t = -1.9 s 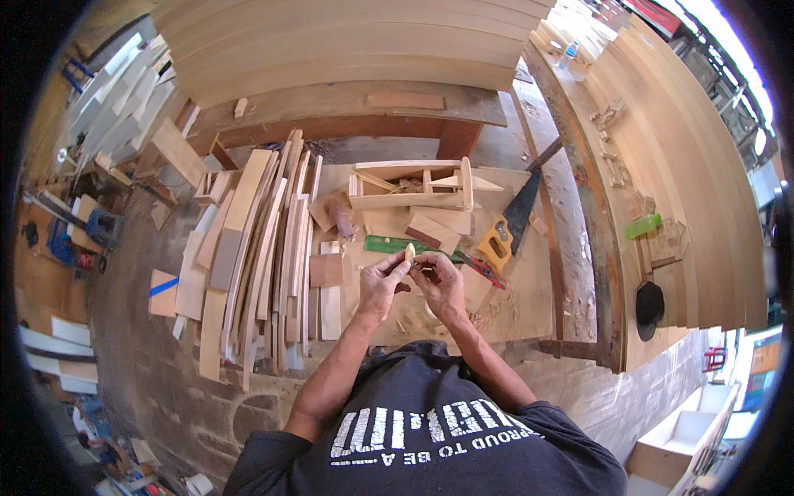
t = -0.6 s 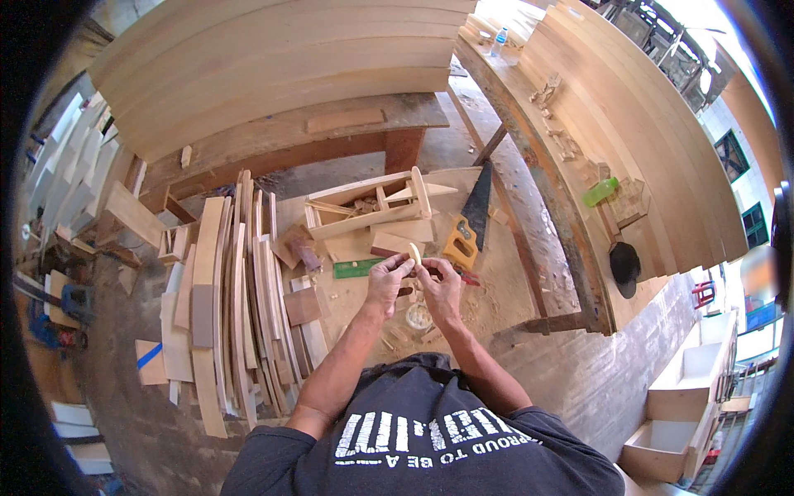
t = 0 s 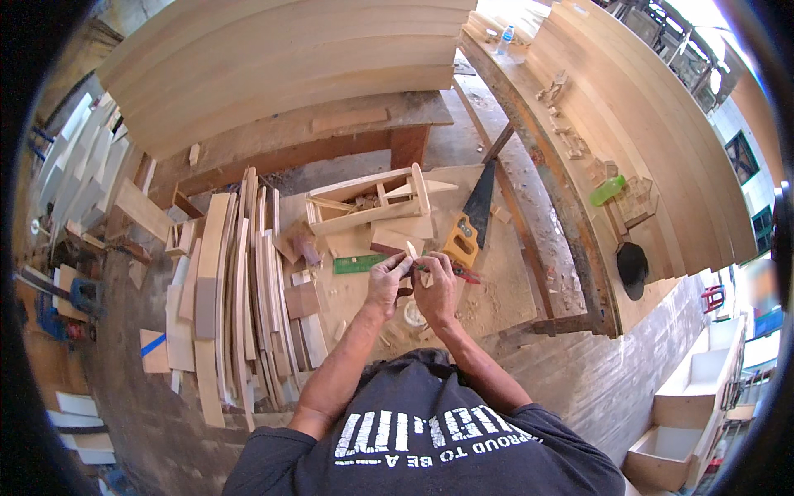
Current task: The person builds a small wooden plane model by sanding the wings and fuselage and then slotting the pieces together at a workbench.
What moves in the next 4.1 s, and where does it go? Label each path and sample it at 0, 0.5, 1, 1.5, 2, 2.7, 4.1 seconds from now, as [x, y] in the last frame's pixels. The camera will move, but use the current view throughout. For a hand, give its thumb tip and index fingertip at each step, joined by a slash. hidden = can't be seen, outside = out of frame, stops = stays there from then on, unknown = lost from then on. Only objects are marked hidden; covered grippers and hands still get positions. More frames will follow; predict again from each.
small tapered wooden piece: [411, 250] [411, 257] [398, 260] [398, 289] [402, 299] [403, 300] [419, 294]
thin wooden glue stick: hidden hidden hidden [426, 311] [420, 308] [416, 312] [428, 280]
left hand: [409, 258]/[415, 257] [410, 264]/[418, 263] [400, 267]/[405, 261] [398, 296]/[405, 293] [399, 306]/[399, 289] [402, 307]/[400, 291] [422, 302]/[421, 292]
right hand: [416, 271]/[420, 262] [418, 275]/[420, 267] [435, 295]/[438, 282] [434, 313]/[434, 309] [429, 309]/[429, 309] [421, 315]/[423, 314] [441, 281]/[436, 277]

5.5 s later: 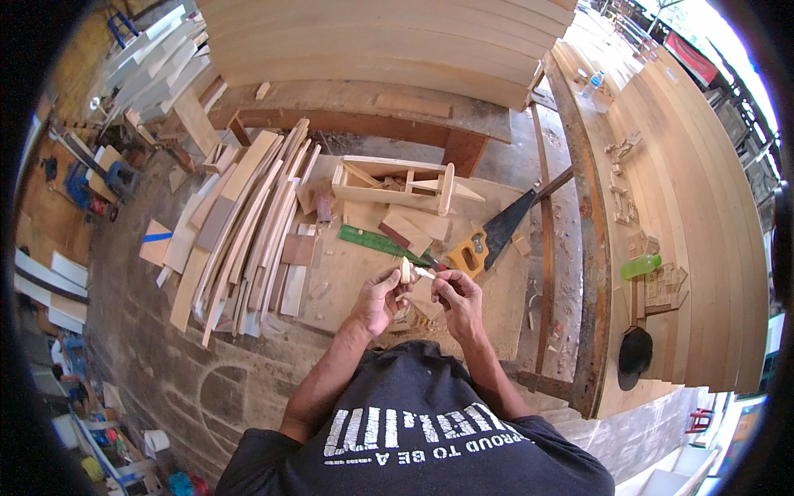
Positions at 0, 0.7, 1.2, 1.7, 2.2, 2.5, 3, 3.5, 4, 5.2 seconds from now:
small tapered wooden piece: [406, 270] [410, 268] [401, 264] [432, 244] [426, 254] [426, 258] [422, 262] [424, 262] [419, 263] [397, 271]
thin wooden glue stick: [426, 274] [428, 272] [428, 272] [449, 256] [444, 263] [436, 263] [437, 269] [436, 269] [437, 269] [410, 278]
left hand: [397, 271]/[408, 269] [402, 269]/[411, 268] [403, 261]/[406, 267] [423, 244]/[433, 245] [415, 256]/[428, 255] [414, 260]/[428, 258] [410, 262]/[423, 263] [410, 265]/[422, 265] [406, 266]/[419, 267] [384, 275]/[397, 273]
right hand: [440, 280]/[440, 276] [440, 276]/[438, 274] [440, 278]/[441, 275] [459, 265]/[459, 262] [458, 269]/[455, 269] [452, 264]/[447, 272] [451, 268]/[450, 275] [446, 280]/[448, 277] [451, 274]/[446, 278] [425, 284]/[424, 284]

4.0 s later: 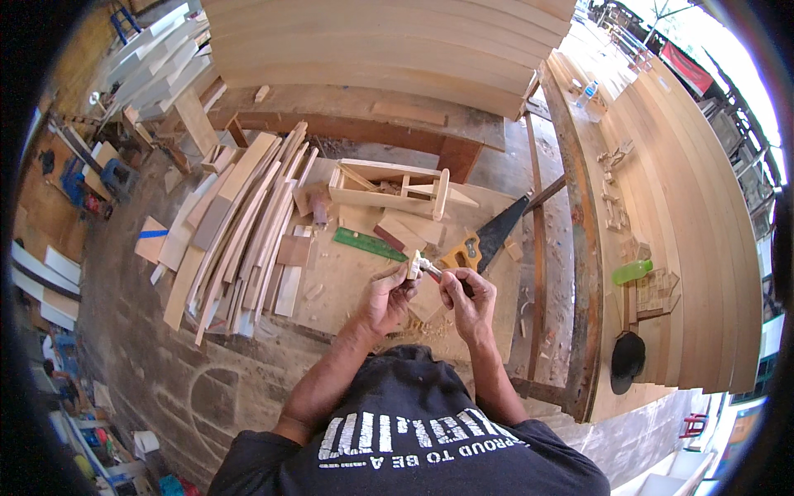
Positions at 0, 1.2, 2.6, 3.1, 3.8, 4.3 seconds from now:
small tapered wooden piece: [414, 264] [392, 272] [390, 297] [382, 263] [390, 259] [384, 244]
thin wooden glue stick: [432, 269] [404, 279] hidden [394, 267] [394, 260] [391, 312]
left hand: [402, 267]/[414, 268] [379, 276]/[391, 274] [384, 294]/[392, 299] [373, 263]/[384, 266] [380, 259]/[390, 260] [377, 243]/[383, 244]
right hand: [446, 274]/[440, 279] [420, 285]/[418, 285] [400, 316]/[401, 315] [413, 278]/[412, 278] [404, 262]/[401, 267] [402, 314]/[404, 310]

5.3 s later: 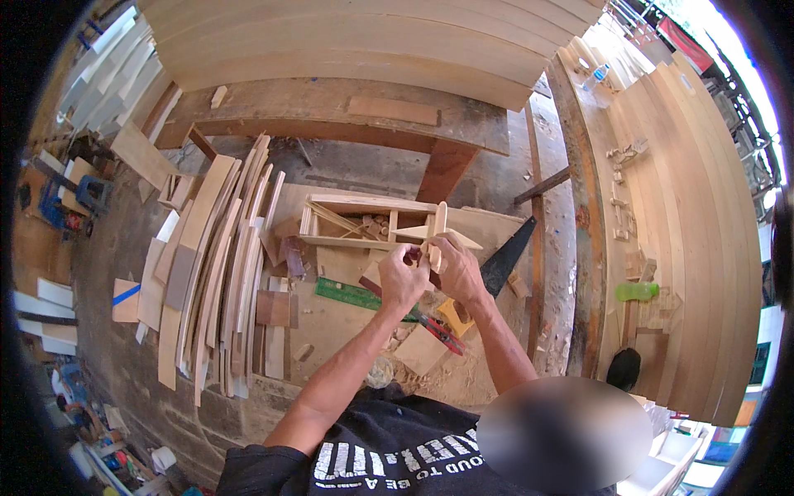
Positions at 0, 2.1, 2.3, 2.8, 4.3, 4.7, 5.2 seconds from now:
small tapered wooden piece: [433, 255] [418, 229] stops
thin wooden glue stick: [383, 370] [383, 370] [383, 370] [383, 370] [383, 370] [383, 370] [423, 365]
left hand: [424, 256]/[417, 252] [394, 237]/[396, 229] [395, 237]/[396, 229] [395, 237]/[396, 230] [277, 347]/[274, 339] [296, 354]/[293, 347] [306, 339]/[299, 331]
right hand: [431, 269]/[431, 240] [422, 244]/[421, 229] [422, 243]/[421, 231] [421, 244]/[421, 234] [447, 370]/[461, 357] [387, 392]/[387, 387] [425, 373]/[426, 367]

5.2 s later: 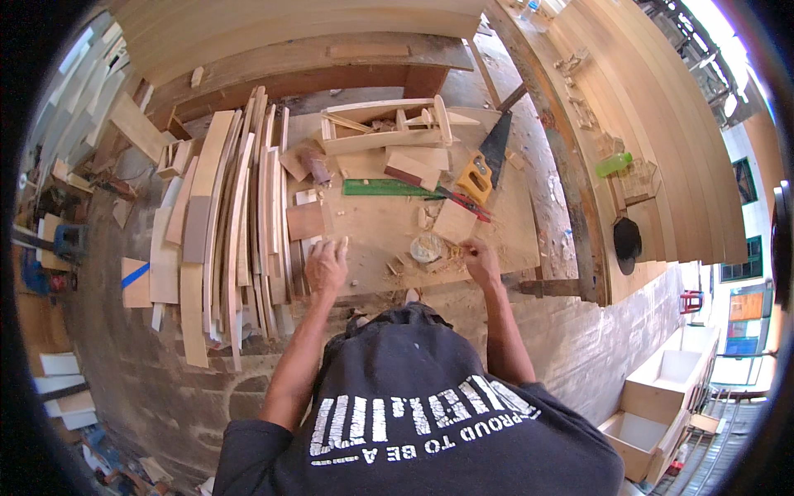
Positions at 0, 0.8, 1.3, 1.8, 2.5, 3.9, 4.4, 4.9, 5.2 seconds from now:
small tapered wooden piece: [393, 268] [401, 259] [389, 246] [376, 231] [395, 248] [385, 233] [409, 213] [424, 212] [425, 218]
thin wooden glue stick: [458, 247] [456, 258] [456, 253] [442, 238] [431, 237] [459, 234] [445, 219] stops
left hand: [342, 250]/[332, 246] [390, 264]/[396, 256] [398, 270]/[398, 261] [372, 232]/[373, 227] [410, 259]/[404, 236] [395, 241]/[393, 228] [413, 229]/[406, 199] [426, 230]/[423, 195] [428, 235]/[423, 203]
right hand: [463, 252]/[462, 247] [475, 257]/[475, 245] [465, 250]/[463, 238] [446, 248]/[442, 232] [437, 243]/[435, 235] [475, 232]/[474, 231] [466, 223]/[459, 218] [453, 218]/[449, 220] [457, 218]/[454, 220]

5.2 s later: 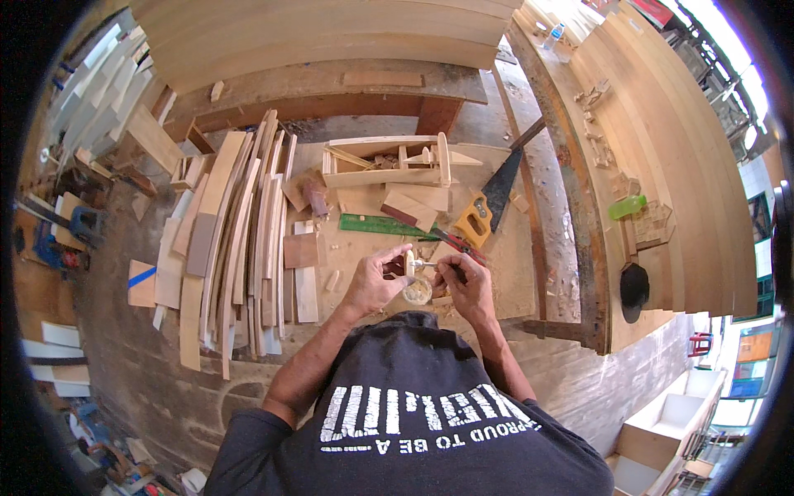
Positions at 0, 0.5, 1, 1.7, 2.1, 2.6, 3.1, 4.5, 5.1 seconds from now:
small tapered wooden piece: [409, 263] [409, 264] [409, 267] [408, 269] [408, 270] [406, 270] [391, 269] [465, 161] [460, 162]
thin wooden glue stick: [426, 263] [422, 266] [426, 265] [423, 268] [427, 271] [426, 275] [419, 292] stops
left hand: [412, 280]/[410, 246] [411, 280]/[412, 251] [413, 284]/[414, 253] [411, 286]/[414, 254] [410, 285]/[413, 252] [406, 285]/[410, 254] [390, 284]/[394, 256] [409, 179]/[405, 167] [405, 183]/[401, 172]
right hand: [442, 266]/[439, 267] [441, 272]/[439, 265] [445, 275]/[444, 266] [443, 276]/[441, 268] [448, 277]/[445, 272] [447, 278]/[445, 272] [427, 298]/[426, 293] [465, 170]/[468, 164] [461, 169]/[464, 162]

